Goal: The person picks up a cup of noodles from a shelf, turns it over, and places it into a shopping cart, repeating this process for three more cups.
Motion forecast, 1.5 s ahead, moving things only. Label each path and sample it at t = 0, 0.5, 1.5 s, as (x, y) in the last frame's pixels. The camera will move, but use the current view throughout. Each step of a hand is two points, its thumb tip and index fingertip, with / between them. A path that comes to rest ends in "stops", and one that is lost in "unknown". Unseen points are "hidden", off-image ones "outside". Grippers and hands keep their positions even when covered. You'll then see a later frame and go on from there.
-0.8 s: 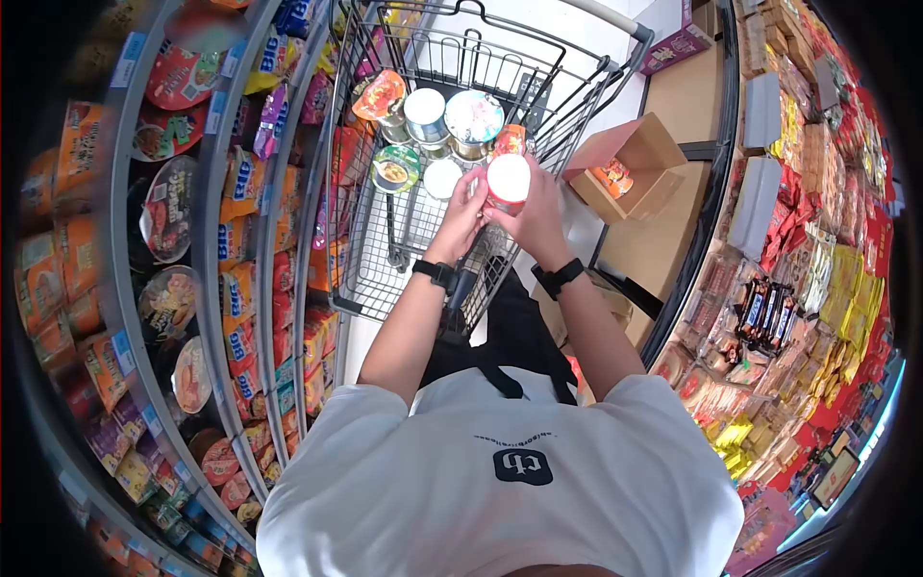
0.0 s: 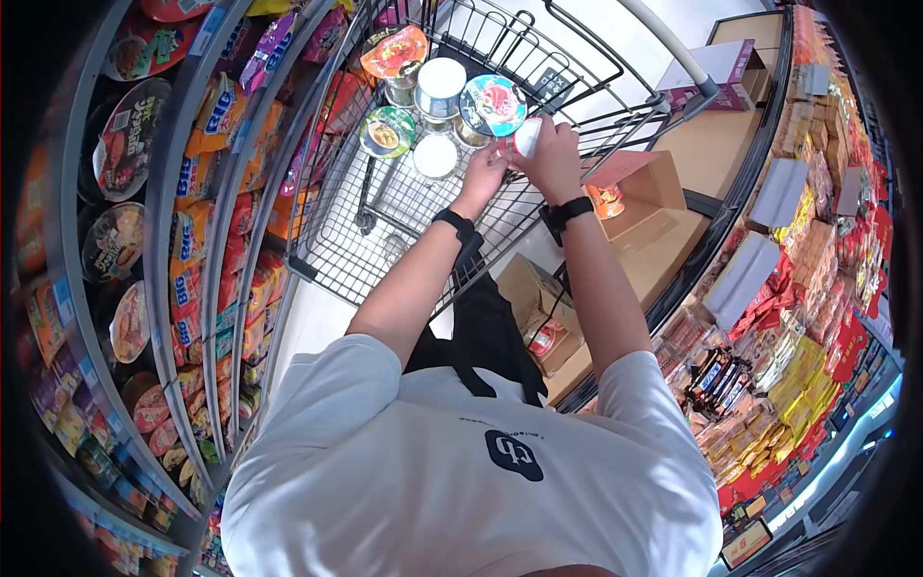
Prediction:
red noodle cup with white base: (526, 140) (532, 139) (508, 188)
left hand: (503, 158)/(498, 142) (496, 171)/(487, 155) (321, 393)/(325, 398)
right hand: (512, 158)/(546, 120) (530, 159)/(557, 119) (440, 319)/(450, 302)

